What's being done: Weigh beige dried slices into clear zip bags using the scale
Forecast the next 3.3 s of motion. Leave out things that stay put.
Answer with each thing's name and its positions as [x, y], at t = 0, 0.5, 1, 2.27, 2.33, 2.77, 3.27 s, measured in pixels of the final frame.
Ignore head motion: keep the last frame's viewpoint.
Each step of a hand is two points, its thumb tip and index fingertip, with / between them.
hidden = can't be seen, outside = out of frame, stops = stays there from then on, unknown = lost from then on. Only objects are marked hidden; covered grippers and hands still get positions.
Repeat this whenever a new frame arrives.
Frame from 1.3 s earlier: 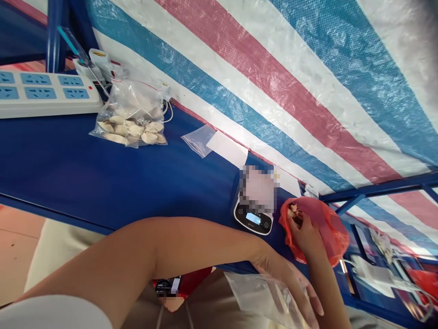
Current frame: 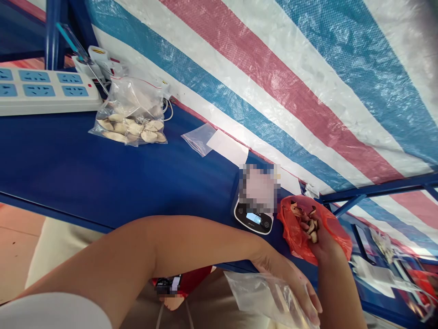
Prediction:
clear zip bag: [270, 298] [272, 297] [276, 291] stops
handful of beige dried slices: [310, 226] [313, 235] [328, 282] [282, 288] [267, 289] [263, 297] [263, 294]
left hand: [290, 319]/[320, 316] [292, 316]/[321, 314] [302, 311]/[320, 295] [302, 310]/[316, 302] [303, 311]/[317, 303] [305, 311]/[322, 304] [308, 313]/[318, 306]
right hand: [308, 210]/[311, 216] [307, 218]/[310, 231] [331, 284]/[323, 288] [310, 284]/[301, 276] [313, 280]/[304, 273] [309, 276]/[297, 265] [309, 273]/[301, 272]

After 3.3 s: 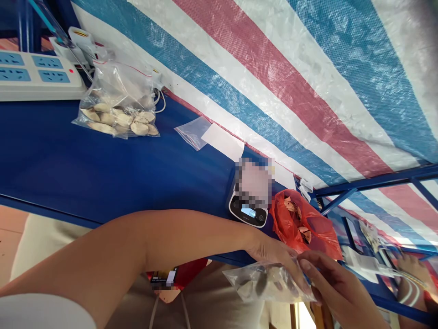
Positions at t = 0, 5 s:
clear zip bag: [269, 282] [263, 187]
handful of beige dried slices: [256, 285] [256, 180]
left hand: [299, 301]/[308, 294] [291, 274]/[297, 279]
right hand: [300, 264]/[293, 262] [282, 203]/[289, 201]

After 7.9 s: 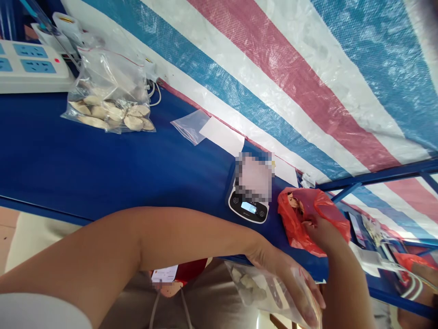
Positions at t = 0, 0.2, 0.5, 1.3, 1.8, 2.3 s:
clear zip bag: [272, 291] [274, 289] [278, 283] [277, 278] [279, 272] [318, 214]
handful of beige dried slices: [248, 284] [251, 283] [255, 279] [257, 280] [260, 279] [282, 202]
few beige dried slices: hidden hidden hidden [311, 221] [353, 275] [404, 263]
left hand: [292, 324]/[323, 313] [297, 315]/[322, 301] [301, 299]/[322, 285] [317, 291]/[319, 276] [327, 271]/[321, 269] [315, 244]/[304, 260]

